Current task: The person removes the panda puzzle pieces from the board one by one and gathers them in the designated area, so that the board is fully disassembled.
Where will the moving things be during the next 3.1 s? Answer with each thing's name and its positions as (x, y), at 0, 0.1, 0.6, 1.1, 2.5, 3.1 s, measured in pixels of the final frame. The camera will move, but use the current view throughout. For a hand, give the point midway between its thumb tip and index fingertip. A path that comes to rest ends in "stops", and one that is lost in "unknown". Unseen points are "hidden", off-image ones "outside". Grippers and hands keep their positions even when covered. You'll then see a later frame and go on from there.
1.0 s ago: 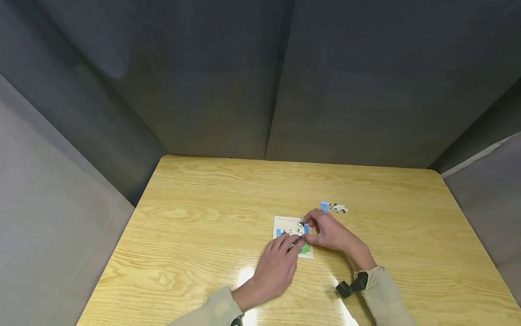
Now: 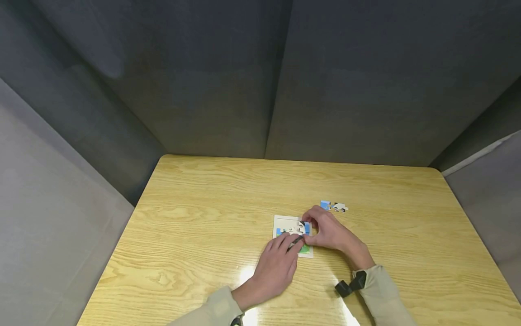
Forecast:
panda ear and sky corner puzzle piece: (305, 227) (305, 226) (309, 224) (337, 214) hidden (355, 213)
right hand: (310, 227) (309, 227) (314, 224) (341, 214) (336, 216) unknown

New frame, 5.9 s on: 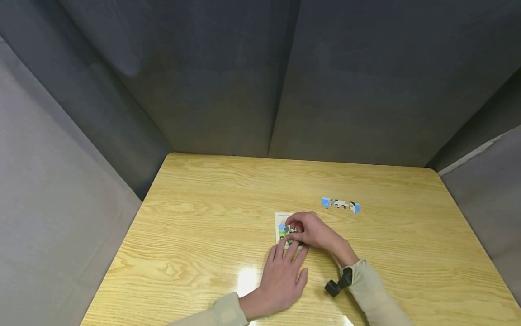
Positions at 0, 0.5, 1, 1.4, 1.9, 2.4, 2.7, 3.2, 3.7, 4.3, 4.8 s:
blue and green bamboo puzzle piece: (285, 229) (297, 223) (324, 215) stops
right hand: (294, 229) (306, 223) (330, 215) (334, 214) (333, 214) (312, 226) (305, 228) stops

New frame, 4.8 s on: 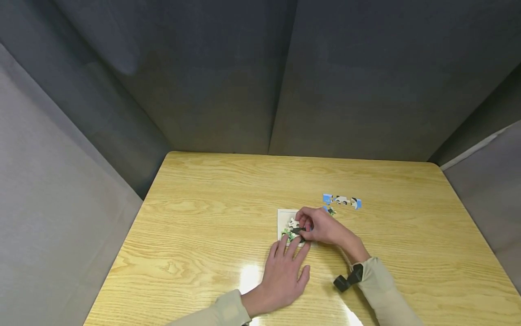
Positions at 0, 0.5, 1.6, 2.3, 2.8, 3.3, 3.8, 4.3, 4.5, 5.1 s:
black and white panda body puzzle piece: (295, 226) (305, 221) (343, 213) stops
right hand: (306, 227) (316, 222) (352, 215) (349, 214) (330, 221) (315, 223) stops

